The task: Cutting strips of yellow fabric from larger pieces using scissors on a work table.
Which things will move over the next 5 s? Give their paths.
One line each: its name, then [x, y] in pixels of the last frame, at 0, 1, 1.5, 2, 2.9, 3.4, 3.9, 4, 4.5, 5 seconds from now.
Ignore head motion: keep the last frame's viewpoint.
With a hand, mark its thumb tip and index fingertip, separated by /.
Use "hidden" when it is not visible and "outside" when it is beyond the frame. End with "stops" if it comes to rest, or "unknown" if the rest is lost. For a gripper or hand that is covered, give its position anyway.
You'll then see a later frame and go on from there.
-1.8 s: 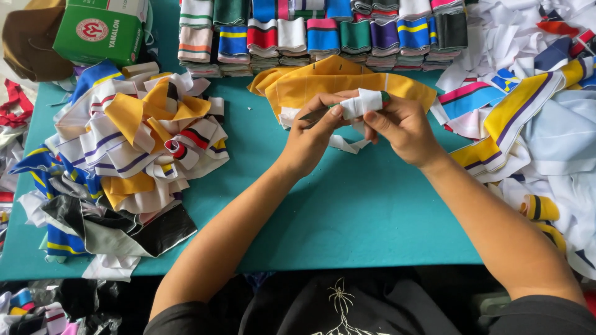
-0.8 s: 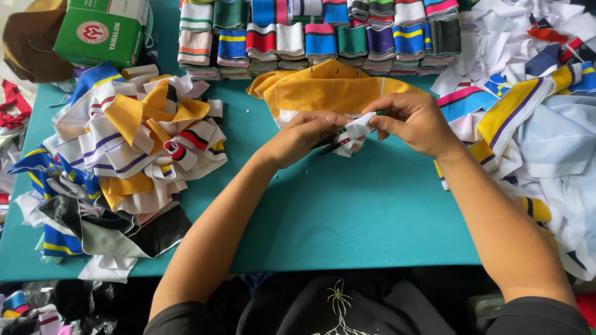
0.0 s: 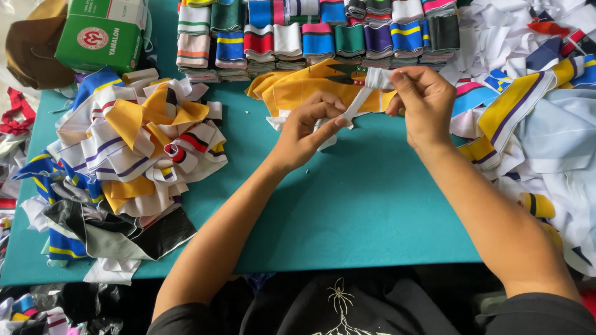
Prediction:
small green-handled thread snips: [367, 76] [335, 124] [369, 79] [338, 135] [357, 92] [336, 123] [345, 142] [343, 149] [345, 169] [353, 93]
narrow white fabric strip: [371, 86] [350, 121] [373, 89] [337, 129] [354, 96] [329, 121] [336, 138] [334, 145] [345, 159] [355, 95]
left hand: [345, 121]/[348, 125] [274, 77]/[330, 88] [350, 133]/[350, 83] [319, 109]/[313, 110] [347, 124]/[347, 134] [328, 105]/[327, 115] [313, 96]/[322, 122] [310, 95]/[318, 124] [325, 133]/[322, 133] [354, 134]/[350, 139]
right hand: [395, 72]/[392, 73] [363, 118]/[363, 108] [398, 80]/[401, 77] [357, 124]/[357, 116] [383, 88]/[385, 85] [354, 114]/[354, 112] [366, 124]/[361, 119] [363, 134]/[358, 127] [364, 146]/[357, 141] [383, 90]/[383, 83]

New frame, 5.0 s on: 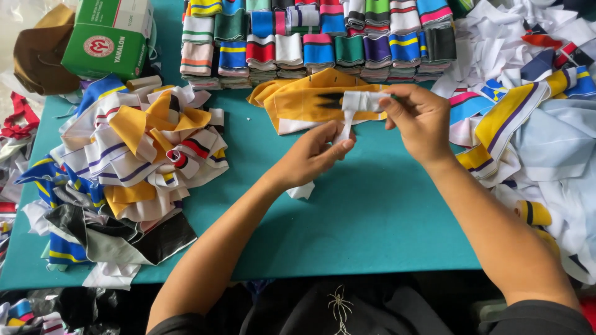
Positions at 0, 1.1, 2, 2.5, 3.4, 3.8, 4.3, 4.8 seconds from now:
small green-handled thread snips: [354, 101] [354, 118] [334, 155] [368, 91] [338, 130] [339, 111] [341, 125] [334, 131]
narrow white fabric strip: [356, 104] [362, 112] [333, 150] [367, 95] [340, 130] [343, 114] [337, 125] [335, 132]
left hand: [355, 142]/[351, 146] [326, 121]/[327, 141] [319, 117]/[319, 117] [335, 128]/[330, 132] [305, 106]/[330, 121] [345, 144]/[333, 146] [334, 128]/[331, 131] [315, 112]/[319, 140]
right hand: [383, 99]/[383, 93] [382, 109]/[377, 106] [350, 136]/[346, 131] [399, 93]/[392, 93] [356, 119]/[353, 118] [363, 106]/[360, 109] [343, 125]/[343, 123] [349, 122]/[347, 122]

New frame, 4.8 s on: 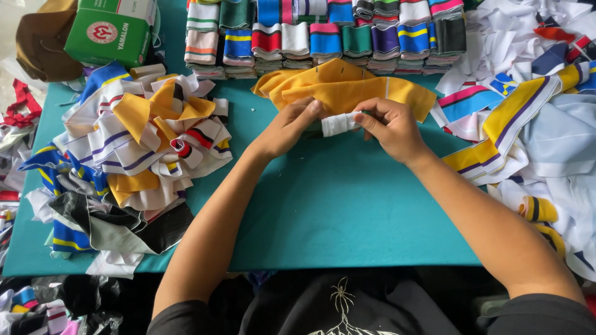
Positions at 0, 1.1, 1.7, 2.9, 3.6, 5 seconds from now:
small green-handled thread snips: [339, 124] [344, 112] [374, 92] [369, 101] [372, 98] [349, 120]
narrow white fabric strip: [340, 124] [351, 118] [369, 105] [367, 112] [370, 110] [353, 132]
large yellow fabric piece with white edge: [339, 88] [339, 88] [335, 91] [331, 98] [321, 93] [318, 80]
left hand: [321, 103]/[324, 132] [343, 121]/[337, 118] [307, 90]/[305, 91] [307, 106]/[295, 108] [277, 65]/[309, 76] [318, 91]/[285, 54]
right hand: [355, 114]/[353, 114] [344, 118]/[341, 106] [373, 98]/[362, 106] [377, 99]/[359, 111] [382, 96]/[362, 106] [357, 119]/[342, 132]

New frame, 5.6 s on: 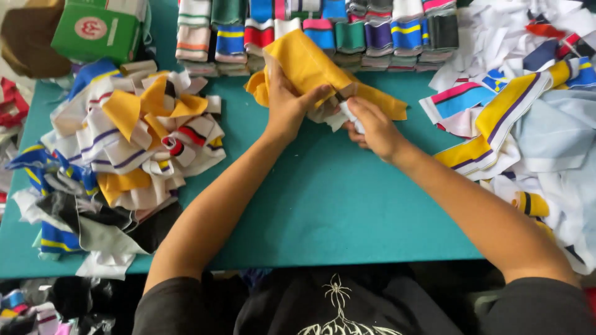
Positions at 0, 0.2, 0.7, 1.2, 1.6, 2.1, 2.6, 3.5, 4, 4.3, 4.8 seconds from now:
left hand: [328, 85]/[297, 58] [333, 88]/[313, 81] [333, 100]/[321, 97] [335, 96]/[321, 90] [339, 92]/[321, 87] [341, 90]/[323, 81] [341, 88]/[322, 81] [340, 89]/[322, 79] [341, 90]/[319, 75] [339, 90]/[318, 74] [350, 94]/[329, 89]
right hand: [349, 103]/[341, 115] [351, 101]/[348, 119] stops

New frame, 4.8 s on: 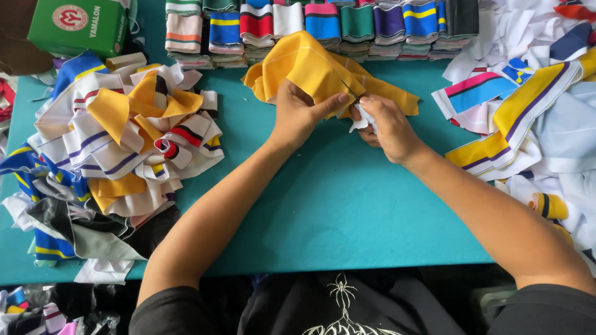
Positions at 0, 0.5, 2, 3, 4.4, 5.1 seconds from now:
small green-handled thread snips: [359, 103] [361, 103] [362, 106] [390, 84] [374, 85] [343, 111]
narrow white fabric strip: [364, 117] [365, 116] [365, 117] [395, 93] [381, 95] [354, 121]
left hand: [358, 91]/[334, 85] [358, 101]/[342, 88] [360, 110]/[346, 93] [345, 87]/[329, 67] [323, 96]/[301, 53] [333, 107]/[312, 77]
right hand: [363, 95]/[355, 121] [365, 97]/[355, 119] [362, 92]/[364, 119] [358, 103]/[380, 79] [353, 90]/[358, 86] [352, 97]/[338, 120]

